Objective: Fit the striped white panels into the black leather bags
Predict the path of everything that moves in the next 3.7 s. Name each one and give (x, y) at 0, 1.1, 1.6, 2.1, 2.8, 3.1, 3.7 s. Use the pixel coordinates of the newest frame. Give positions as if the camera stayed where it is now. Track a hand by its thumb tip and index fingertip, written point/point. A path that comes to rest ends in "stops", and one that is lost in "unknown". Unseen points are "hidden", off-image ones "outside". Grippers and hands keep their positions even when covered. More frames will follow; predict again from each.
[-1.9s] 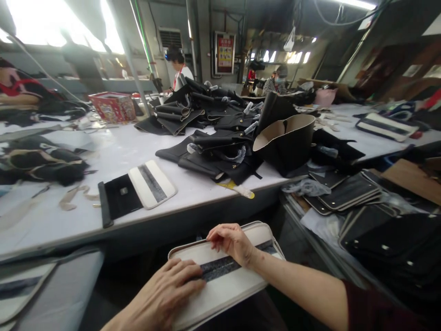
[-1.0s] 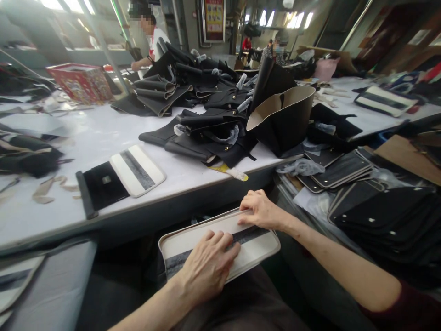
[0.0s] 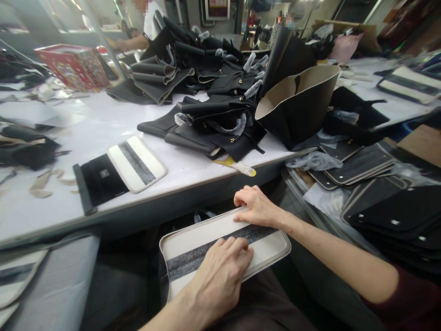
striped white panel: (224, 250) (224, 247) (227, 247) (226, 248) (219, 250) (217, 252) (216, 254)
black leather bag: (163, 273) (219, 218) (223, 216) (219, 215) (214, 217) stops
left hand: (242, 267)/(253, 263) (275, 252)/(280, 236) (279, 250)/(282, 239) (280, 251)/(283, 237) (278, 252)/(277, 234) (275, 246)/(277, 233) (269, 245)/(273, 232)

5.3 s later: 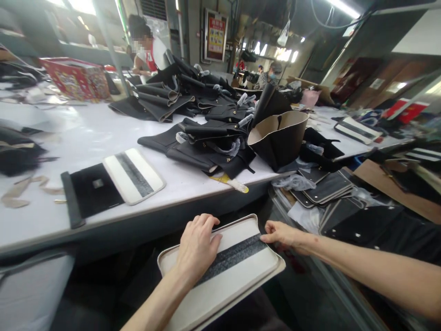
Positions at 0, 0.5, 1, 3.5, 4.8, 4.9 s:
striped white panel: (224, 264) (227, 257) (229, 242) (227, 247) (224, 267) (223, 266)
black leather bag: (220, 223) (203, 227) (221, 224) (214, 240) (212, 233) (210, 232)
left hand: (215, 234)/(218, 227) (222, 229)/(231, 224) (222, 227)/(230, 218) (223, 244)/(229, 231) (235, 237)/(237, 227) (235, 237)/(236, 226)

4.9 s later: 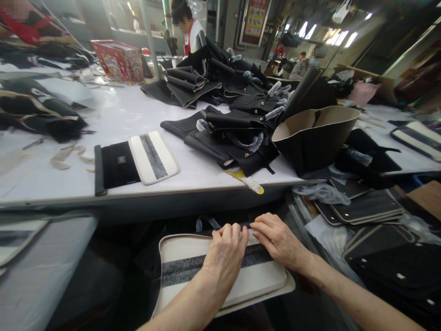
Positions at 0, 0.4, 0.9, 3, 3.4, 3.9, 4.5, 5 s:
black leather bag: (215, 228) (215, 228) (209, 233) (161, 276) (209, 233) (213, 232) (208, 232) (217, 235)
left hand: (240, 240)/(244, 229) (239, 243)/(242, 232) (186, 242)/(197, 234) (178, 230)/(181, 235) (182, 237)/(179, 238) (184, 239)/(181, 240) (190, 237)/(189, 233) (233, 316)/(234, 323)
right hand: (256, 234)/(250, 232) (238, 210)/(246, 224) (216, 217)/(216, 222) (181, 242)/(175, 235) (237, 231)/(228, 228) (251, 228)/(242, 226) (227, 235)/(221, 225) (266, 307)/(262, 302)

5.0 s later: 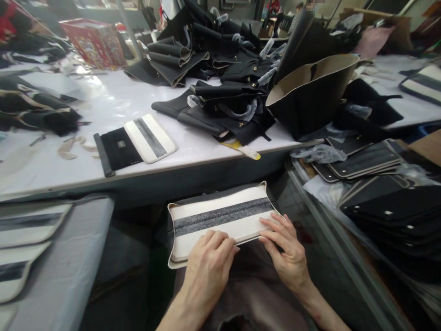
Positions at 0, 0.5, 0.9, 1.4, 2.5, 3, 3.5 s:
striped white panel: (222, 219) (224, 218) (224, 219) (225, 218) (231, 213) (226, 217) (224, 217)
black leather bag: (217, 193) (221, 194) (221, 194) (240, 242) (253, 238) (229, 252) (213, 261)
left hand: (235, 246)/(237, 251) (230, 242)/(225, 251) (231, 241)/(225, 252) (234, 239)/(226, 249) (235, 236)/(227, 247) (226, 247)/(222, 239) (196, 257)/(195, 258)
right hand: (263, 240)/(260, 236) (262, 236)/(261, 237) (261, 235)/(260, 237) (261, 231)/(264, 229) (280, 232)/(288, 222) (240, 258)/(236, 242) (230, 261)/(224, 247)

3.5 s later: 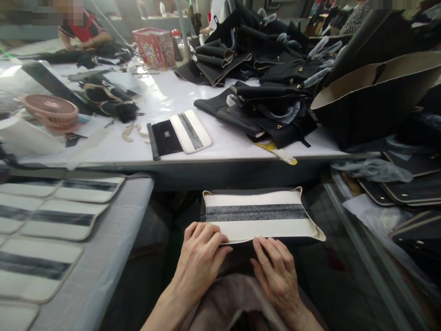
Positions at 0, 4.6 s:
striped white panel: (256, 214) (317, 228)
left hand: (227, 245)/(226, 245) (321, 238)/(329, 241)

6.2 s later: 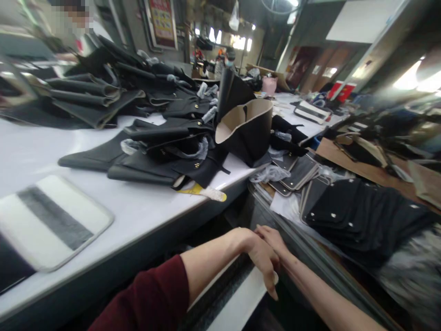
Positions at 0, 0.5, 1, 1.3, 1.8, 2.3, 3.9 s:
striped white panel: (227, 294) (238, 283) (211, 306) (213, 303) (215, 298) (216, 292) (244, 259)
black leather bag: (258, 314) (279, 284) outside outside outside (245, 328) hidden
yellow scraper tool with white wrapped handle: (203, 192) (198, 191) (314, 245) (304, 301) (295, 302) (286, 302) (260, 272)
left hand: (273, 296)/(274, 283) (264, 286)/(268, 283) (267, 279)/(276, 267) (269, 278)/(276, 267) (271, 278)/(275, 261) (267, 273)/(275, 259) (268, 253)/(262, 248)
right hand: (265, 221)/(263, 228) (204, 199)/(202, 191) (304, 240)/(302, 246) (295, 292)/(297, 302) (282, 283)/(289, 301) (276, 282)/(278, 303) (257, 277)/(266, 298)

